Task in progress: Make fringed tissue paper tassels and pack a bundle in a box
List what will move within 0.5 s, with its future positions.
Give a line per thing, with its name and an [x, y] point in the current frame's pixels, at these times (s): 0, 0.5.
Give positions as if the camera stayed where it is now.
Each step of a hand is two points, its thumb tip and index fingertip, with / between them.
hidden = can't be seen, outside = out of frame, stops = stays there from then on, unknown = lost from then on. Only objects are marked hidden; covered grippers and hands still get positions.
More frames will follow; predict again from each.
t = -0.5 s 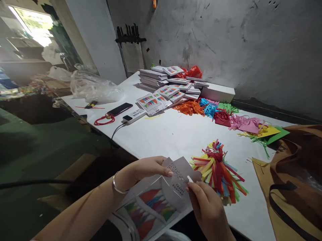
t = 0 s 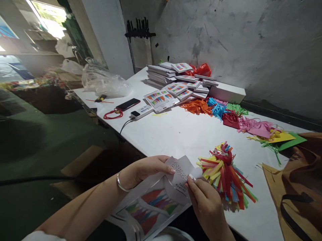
white printed tassel packaging box: [153, 203] [97, 151]
left hand: [176, 174]/[182, 173] [85, 128]/[94, 124]
right hand: [190, 185]/[185, 177] [164, 191]/[164, 196]

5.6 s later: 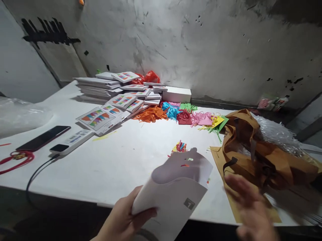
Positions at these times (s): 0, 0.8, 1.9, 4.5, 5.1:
white printed tassel packaging box: [171, 201] [177, 216] [175, 209] [175, 204] [178, 205]
left hand: [158, 209]/[159, 195] [156, 207]/[161, 194] [153, 196]/[157, 184] [156, 185]/[163, 181] [160, 185]/[165, 189]

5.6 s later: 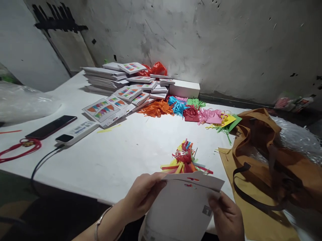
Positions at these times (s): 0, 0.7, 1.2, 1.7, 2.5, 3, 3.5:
white printed tassel packaging box: [179, 211] [181, 204] [176, 205] [174, 206] [175, 200] [171, 201] [171, 204]
left hand: [163, 184]/[173, 179] [171, 178]/[175, 180] [174, 176]/[184, 170] [178, 172]/[186, 165] [179, 167]/[184, 153] [175, 162]/[179, 160] [172, 159]/[172, 167]
right hand: [210, 196]/[204, 191] [214, 189]/[203, 183] [198, 176]/[189, 164] [197, 171]/[190, 163] [189, 172]/[203, 181] [199, 179]/[211, 193] [209, 186]/[215, 204]

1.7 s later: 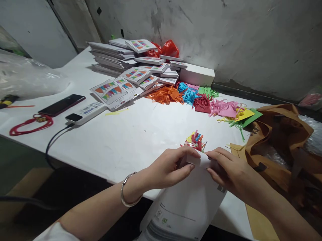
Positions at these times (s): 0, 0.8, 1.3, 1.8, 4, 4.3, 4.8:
white printed tassel packaging box: [185, 203] [187, 197] [183, 199] [185, 205] outside stops
tan sticker backing sheet: [257, 214] [257, 214] [257, 214] [257, 214] [257, 214] [276, 217] [267, 207]
left hand: [190, 167]/[199, 160] [193, 162]/[198, 146] [190, 157]/[193, 155] [189, 154]/[185, 161] [228, 208]/[228, 209] [229, 209]/[233, 208] [229, 216]/[232, 215]
right hand: [210, 167]/[203, 159] [203, 169]/[217, 180] [215, 178]/[226, 194] [228, 189]/[231, 207] [268, 236]/[263, 221] [254, 228]/[254, 217] [255, 232]/[256, 223]

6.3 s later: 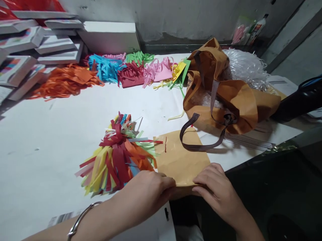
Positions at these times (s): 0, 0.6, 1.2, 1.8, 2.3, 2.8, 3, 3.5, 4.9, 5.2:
white printed tassel packaging box: [153, 226] [153, 226] [153, 226] [153, 226] outside hidden hidden hidden hidden hidden
tan sticker backing sheet: [182, 163] [184, 165] [184, 167] [190, 172] [178, 164] stops
left hand: [170, 188]/[165, 198] [168, 185]/[164, 196] [169, 184]/[165, 194] [166, 176]/[163, 186] [156, 172]/[157, 161] outside/[9, 183] outside outside/[19, 175] [17, 195]/[42, 160] [25, 182]/[46, 159]
right hand: [195, 185]/[194, 186] [195, 182]/[192, 186] [202, 187]/[191, 180] [210, 197]/[204, 199] [219, 194]/[213, 193] [132, 225]/[146, 215] outside/[32, 236] [45, 207]/[43, 214] [58, 184]/[58, 172] [79, 176]/[36, 181]

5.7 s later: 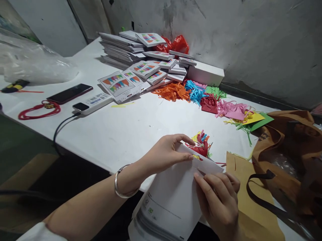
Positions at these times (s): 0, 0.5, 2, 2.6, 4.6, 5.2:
white printed tassel packaging box: [171, 199] [171, 199] [170, 198] [170, 198] [152, 156] [150, 141]
right hand: [204, 183]/[196, 175] [204, 183]/[195, 171] [200, 187]/[195, 173] [199, 184]/[198, 169] [181, 183]/[170, 176] [182, 162]/[184, 148]

